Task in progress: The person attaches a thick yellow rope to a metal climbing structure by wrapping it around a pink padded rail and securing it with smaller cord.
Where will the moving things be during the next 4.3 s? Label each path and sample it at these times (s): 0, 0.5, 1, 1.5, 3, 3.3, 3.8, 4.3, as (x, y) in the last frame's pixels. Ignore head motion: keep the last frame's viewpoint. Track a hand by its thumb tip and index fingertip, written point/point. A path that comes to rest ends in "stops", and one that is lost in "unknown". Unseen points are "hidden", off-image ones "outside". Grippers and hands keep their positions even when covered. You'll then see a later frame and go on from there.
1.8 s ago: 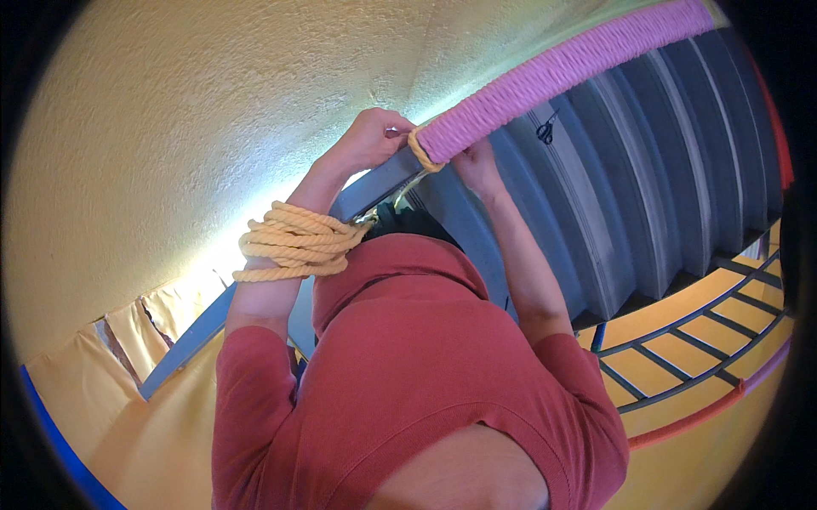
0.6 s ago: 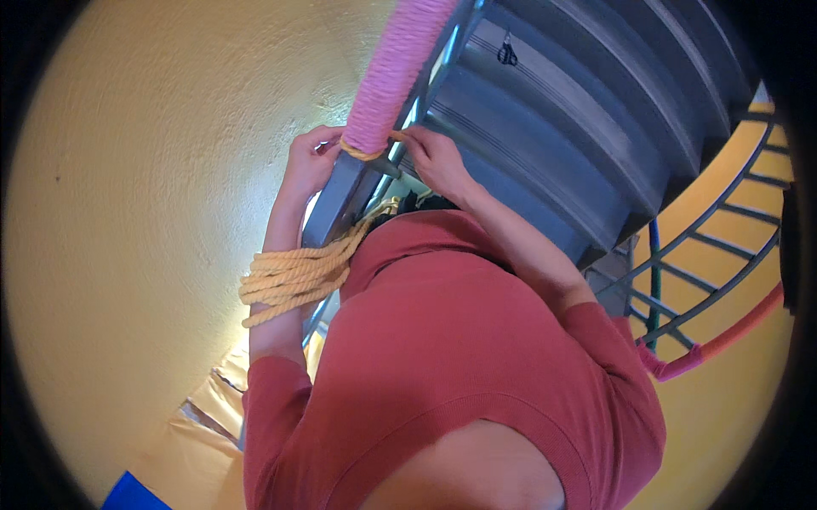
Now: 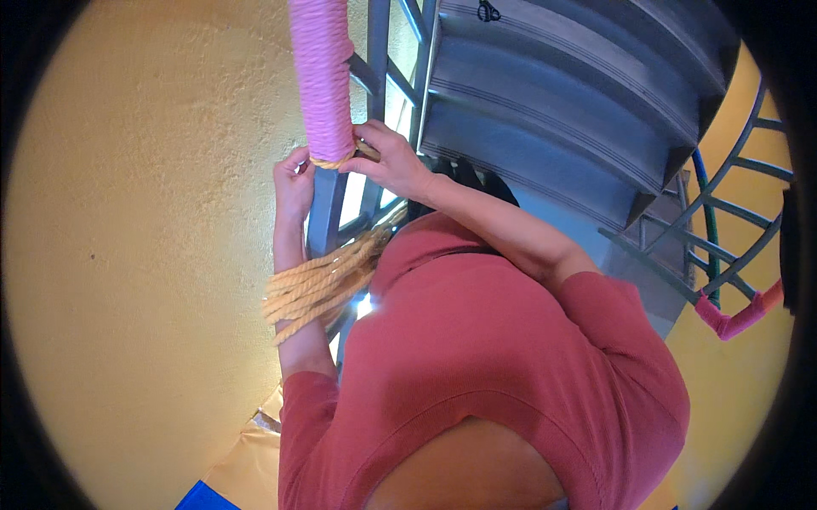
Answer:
thick yellow rope: (325, 280) (317, 288) (327, 283) (336, 277) (328, 279) (342, 275) (334, 276) (325, 268)
left hand: (320, 158)/(324, 147) (311, 165)/(317, 153) (325, 163)/(328, 149) (331, 172)/(328, 160) (302, 169)/(303, 157) (306, 179)/(309, 171) (312, 168)/(317, 163) (320, 155)/(326, 151)
right hand: (345, 167)/(350, 133) (335, 166)/(345, 138) (345, 171)/(365, 165) (373, 156)/(368, 182) (371, 152)/(367, 186) (414, 181)/(414, 189) (432, 116)/(436, 156) (376, 143)/(393, 162)

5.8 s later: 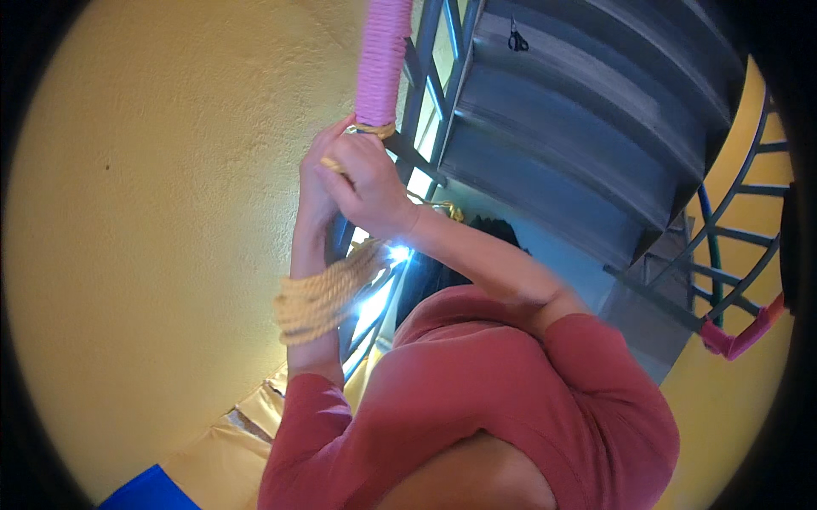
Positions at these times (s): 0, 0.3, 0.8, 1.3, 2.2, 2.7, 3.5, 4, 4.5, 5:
thick yellow rope: (325, 296) (328, 309) (335, 272) (347, 264) (341, 317) (350, 328) (360, 330) (351, 323) (326, 314) (341, 290)
left hand: (353, 141)/(352, 122) (331, 145)/(338, 136) (336, 127)/(346, 123) (339, 119)/(345, 117) (385, 167)/(383, 162) (398, 161)/(383, 154) (390, 152)/(374, 149) (380, 152)/(370, 158) (361, 164)/(366, 170) (306, 147)/(312, 163)
right hand: (325, 169)/(331, 162) (311, 183)/(316, 162) (367, 151)/(379, 120) (367, 149)/(374, 117) (369, 104)/(381, 87) (389, 127)/(401, 121) (400, 128)/(416, 111) (381, 120)/(393, 111) (364, 113)/(352, 112) (388, 249)/(403, 243)

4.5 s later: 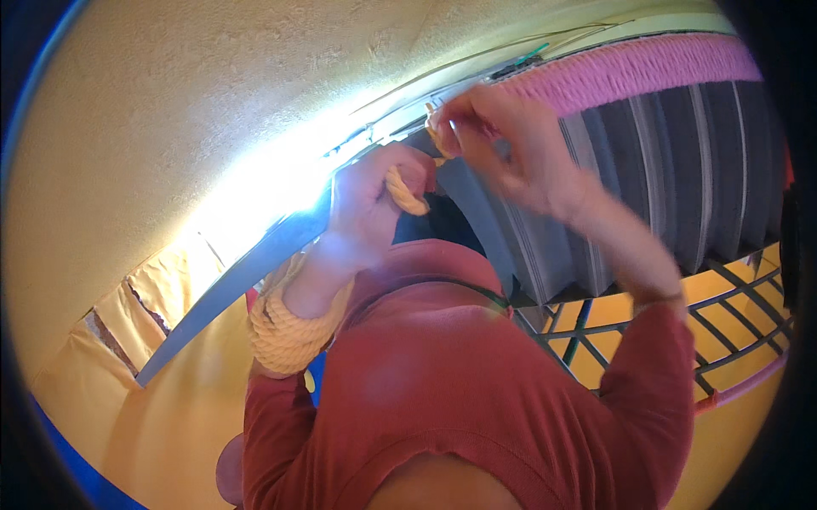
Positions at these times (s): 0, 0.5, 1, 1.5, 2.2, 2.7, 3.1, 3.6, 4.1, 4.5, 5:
thick yellow rope: (294, 329) (321, 309) (330, 276) (315, 221) (325, 224) (301, 223) (307, 213) (317, 208) (328, 197) (302, 193) (402, 156)
left hand: (411, 175)/(412, 188) (365, 102)/(357, 128) (343, 55)/(344, 89) (350, 56)/(352, 66) (409, 71)/(408, 83) (425, 82)/(407, 112) (428, 85)/(404, 113) (445, 80)/(411, 106) (453, 88)/(415, 113) (436, 94)/(393, 120) (420, 73)/(398, 85)
right hand: (463, 137)/(453, 122) (374, 272)/(383, 265) (433, 154)/(425, 140) (423, 128)/(408, 127) (417, 123)/(414, 129) (418, 188)/(418, 171) (463, 225)/(452, 220) outside (443, 214)/(433, 159) (336, 213)/(343, 169) (342, 12)/outside

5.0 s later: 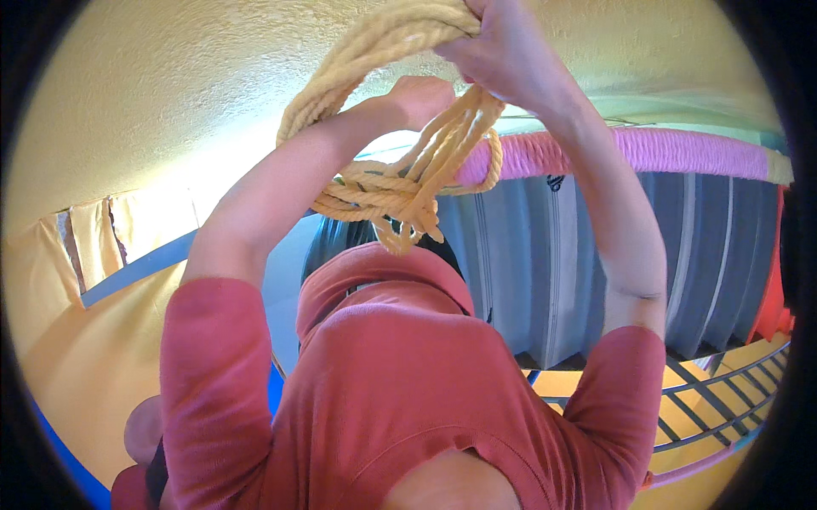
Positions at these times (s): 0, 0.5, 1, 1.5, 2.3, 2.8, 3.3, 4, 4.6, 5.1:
thick yellow rope: (415, 172) (430, 173) (435, 167) (446, 136) (416, 172) (403, 175) (404, 177) (399, 169) (390, 161) (389, 160)
left hand: (451, 110)/(429, 115) (474, 107)/(475, 88) (470, 107)/(456, 101) (472, 169)/(446, 140) (439, 150)/(443, 120) (432, 157)/(437, 119) (433, 157)/(442, 128) (435, 148)/(443, 125) (432, 141)/(436, 129) (435, 139)/(431, 115)
right hand: (424, 35)/(432, 26) (447, 89)/(452, 88) (451, 91)/(462, 73) (450, 103)/(462, 82) (463, 90)/(456, 80) (459, 86)/(453, 72) (510, 180)/(498, 188) (472, 133)/(466, 111) (444, 124)/(426, 109) (451, 129)/(438, 111)

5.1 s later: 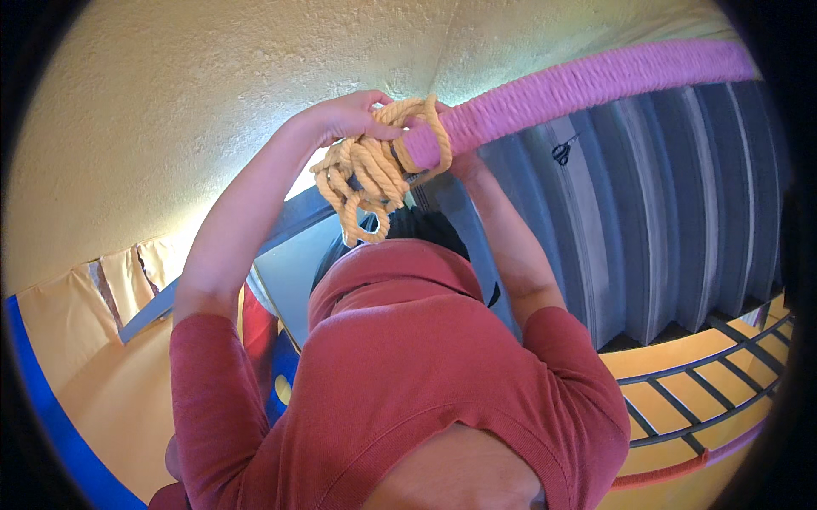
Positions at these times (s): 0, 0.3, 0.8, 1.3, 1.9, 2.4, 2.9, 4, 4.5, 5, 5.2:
thick yellow rope: (368, 166) (367, 168) (391, 165) (445, 178) (474, 182) (550, 215) (553, 212) (409, 180) (414, 185) (457, 211) (482, 236)
left hand: (401, 135)/(397, 114) (404, 133)/(408, 96) (399, 136)/(410, 114) (402, 136)/(408, 120) (399, 131)/(401, 127) (390, 128)/(391, 126) (399, 132)/(392, 129) (393, 146)/(392, 130) (388, 144)/(392, 122) (395, 140)/(402, 115) (390, 144)/(398, 123)
right hand: (418, 122)/(405, 109) (424, 139)/(424, 123) (454, 149)/(435, 156) (480, 172)/(465, 169) (552, 204)/(543, 209) (610, 239)/(604, 242) (612, 251)/(609, 250) (416, 164)/(424, 137) (422, 174)/(423, 153) (482, 230)/(481, 221) (510, 272)/(514, 262)

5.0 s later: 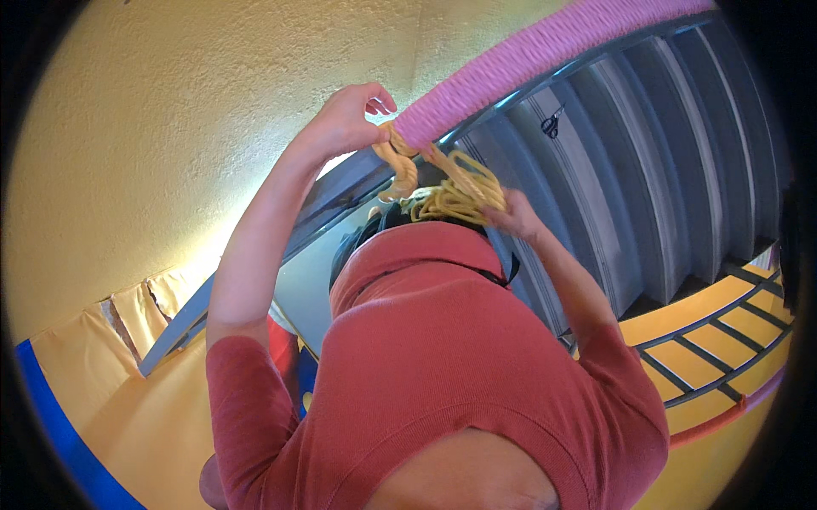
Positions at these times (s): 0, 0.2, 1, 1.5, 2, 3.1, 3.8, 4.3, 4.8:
thick yellow rope: (457, 194) (485, 216) (484, 177) (440, 142) (450, 140) (443, 142) (454, 165) (438, 192) (406, 217)
left hand: (384, 133)/(388, 108) (381, 136)/(385, 116) (377, 139)/(386, 118) (372, 140)/(379, 118) (366, 147)/(373, 119) (414, 146)/(424, 140) (430, 147)/(437, 149) (430, 147)/(434, 148) (434, 174)/(439, 144)
right hand: (485, 210)/(483, 203) (520, 249)/(522, 240) (500, 179)/(490, 165) (403, 136)/(405, 137) (388, 138)/(404, 146) (433, 156)/(442, 141) (466, 173)/(474, 159) (448, 184)/(446, 185) (436, 195)/(426, 206)

